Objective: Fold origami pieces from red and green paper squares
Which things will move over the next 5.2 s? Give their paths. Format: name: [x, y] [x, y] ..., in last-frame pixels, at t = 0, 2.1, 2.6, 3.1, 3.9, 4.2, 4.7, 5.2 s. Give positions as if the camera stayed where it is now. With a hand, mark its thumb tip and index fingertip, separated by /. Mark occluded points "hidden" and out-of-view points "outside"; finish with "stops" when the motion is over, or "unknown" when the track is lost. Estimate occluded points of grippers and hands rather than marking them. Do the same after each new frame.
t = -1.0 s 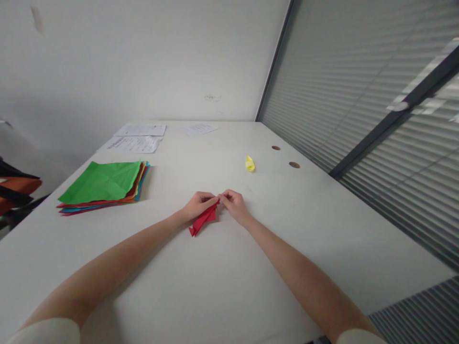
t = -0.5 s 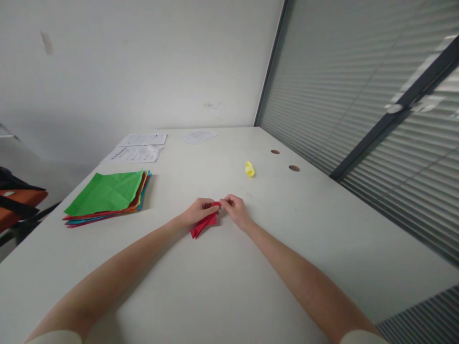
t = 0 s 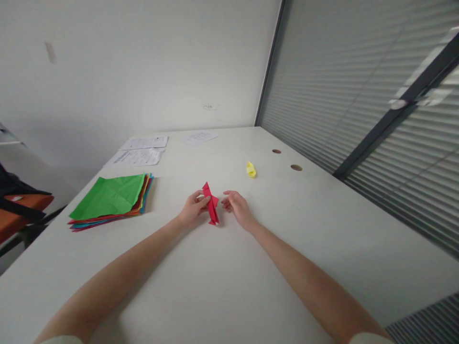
red origami paper: [211, 204] [202, 198] [202, 195] [203, 197] [206, 199] [208, 197] [207, 198] [216, 201]
left hand: [211, 197]/[209, 197] [207, 197]/[201, 200] [204, 194]/[204, 194] [210, 196]/[207, 196] [210, 199]/[211, 198] [212, 199]/[213, 199] [218, 214]/[211, 197] [215, 212]/[212, 188]

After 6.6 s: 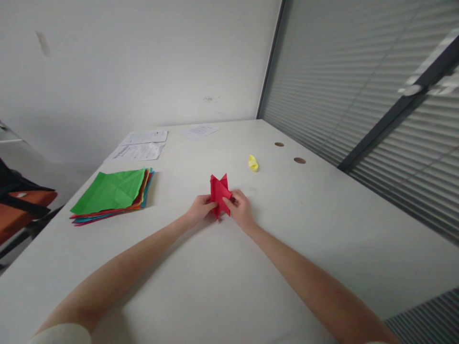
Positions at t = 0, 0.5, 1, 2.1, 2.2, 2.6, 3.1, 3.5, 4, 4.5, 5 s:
red origami paper: [219, 194] [209, 186] [210, 187] [210, 182] [210, 183] [204, 195] [208, 189] [207, 191] [203, 194] stops
left hand: [222, 202]/[220, 202] [214, 192]/[213, 193] [214, 193]/[213, 191] [218, 200]/[218, 197] [219, 200]/[218, 197] [219, 201]/[220, 198] [222, 204]/[221, 201] [224, 206]/[222, 201] [223, 206]/[221, 199] [217, 199]/[219, 197] [219, 201]/[217, 199]

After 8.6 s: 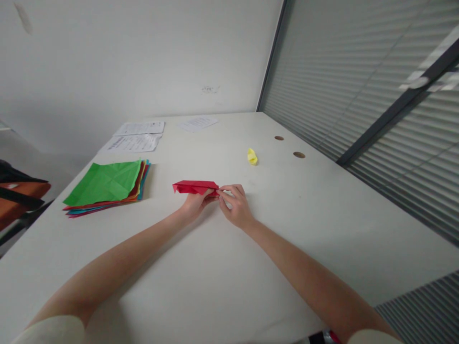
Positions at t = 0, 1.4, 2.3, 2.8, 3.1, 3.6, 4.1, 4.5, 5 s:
red origami paper: [196, 187] [204, 193] [210, 185] [224, 179] [230, 179] [226, 179] [215, 189] [209, 202] [214, 211]
left hand: [216, 189]/[215, 189] [221, 202]/[221, 200] [218, 206]/[218, 206] [222, 200]/[219, 199] [220, 193]/[219, 194] [219, 197]/[218, 196] [212, 182]/[213, 174] [208, 189]/[213, 179] [214, 195]/[218, 187]
right hand: [221, 199]/[213, 192] [225, 197]/[220, 190] [220, 199]/[219, 182] [223, 194]/[227, 177] [224, 191]/[228, 183] [221, 194]/[227, 185] [217, 200]/[218, 189] [218, 198]/[220, 182] [225, 193]/[222, 193]

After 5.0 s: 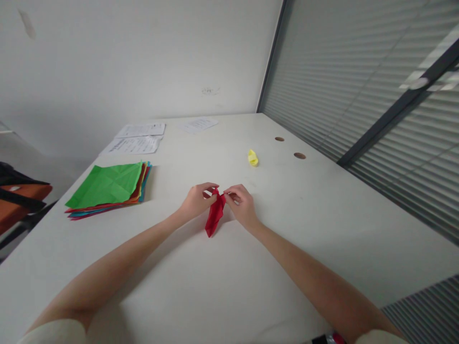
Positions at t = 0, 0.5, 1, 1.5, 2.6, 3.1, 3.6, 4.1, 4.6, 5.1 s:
red origami paper: [215, 213] [206, 217] [210, 215] [214, 209] [211, 215] [210, 215] [210, 216] [210, 216] [210, 217] [205, 218]
left hand: [215, 196]/[219, 189] [221, 196]/[221, 188] [221, 196]/[218, 186] [217, 193]/[218, 191] [223, 198]/[225, 197] [220, 200]/[222, 198] stops

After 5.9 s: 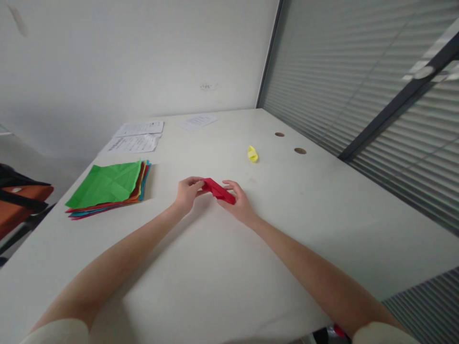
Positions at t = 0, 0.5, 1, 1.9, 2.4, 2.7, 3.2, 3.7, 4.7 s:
red origami paper: [219, 191] [221, 196] [226, 202] [228, 204] [228, 204] [228, 203] [228, 201] [223, 202] [228, 207]
left hand: [206, 182]/[206, 182] [217, 196]/[218, 193] [213, 206]/[216, 204] [215, 207]/[218, 206] [216, 207]/[215, 207] [214, 202]/[212, 207] [217, 201]/[212, 202] [219, 205]/[217, 196] [227, 207]/[229, 207]
right hand: [218, 201]/[222, 184] [226, 193]/[223, 195] [232, 198]/[228, 199] [242, 207]/[237, 207] [243, 205]/[240, 205] [241, 202]/[240, 205] [240, 201]/[243, 203] [237, 202]/[244, 203] [231, 207]/[234, 203]

